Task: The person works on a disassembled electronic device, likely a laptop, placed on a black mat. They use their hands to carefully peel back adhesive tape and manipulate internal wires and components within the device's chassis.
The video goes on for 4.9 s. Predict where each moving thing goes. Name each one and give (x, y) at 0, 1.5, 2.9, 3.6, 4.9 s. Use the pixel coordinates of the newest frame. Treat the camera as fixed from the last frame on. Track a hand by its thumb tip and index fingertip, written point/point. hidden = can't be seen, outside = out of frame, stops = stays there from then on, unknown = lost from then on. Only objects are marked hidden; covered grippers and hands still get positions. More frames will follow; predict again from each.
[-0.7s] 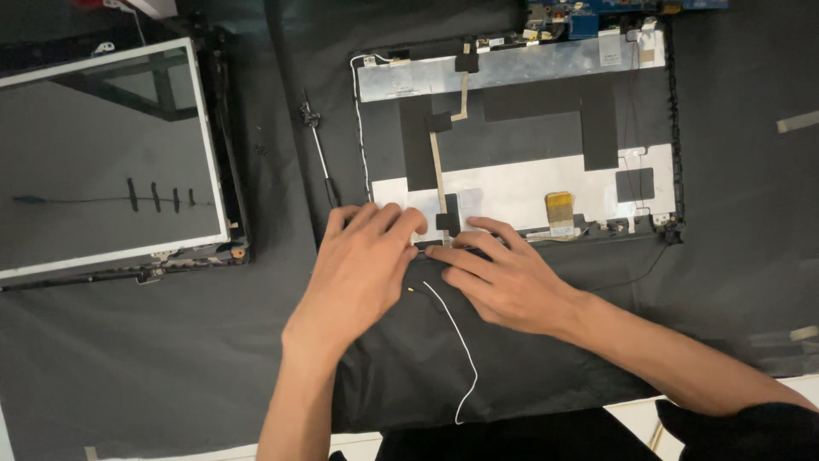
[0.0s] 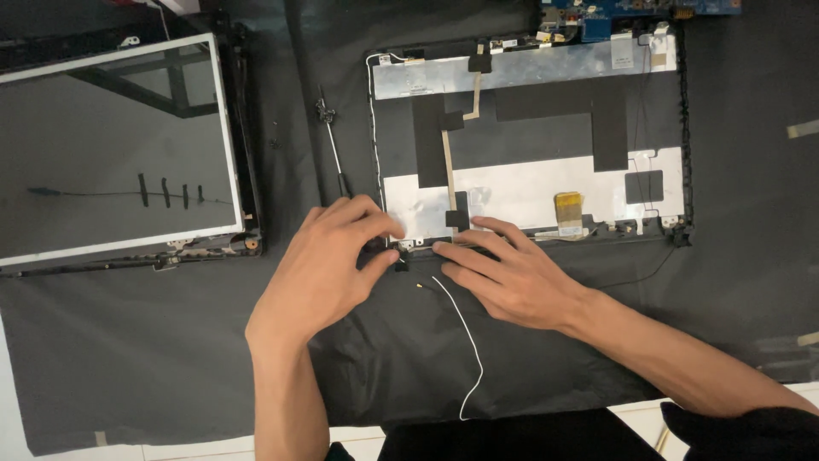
thin white antenna wire: (468, 334) (446, 348) (456, 341) (453, 345) (457, 340)
left hand: (394, 258)/(397, 235) (413, 255)/(413, 237) (406, 259)/(407, 244) (400, 252)/(405, 247) (392, 268)/(405, 261)
right hand: (473, 282)/(450, 269) (477, 295)/(419, 288) (460, 290)/(434, 276) (462, 283)/(426, 273) (458, 288)/(437, 270)

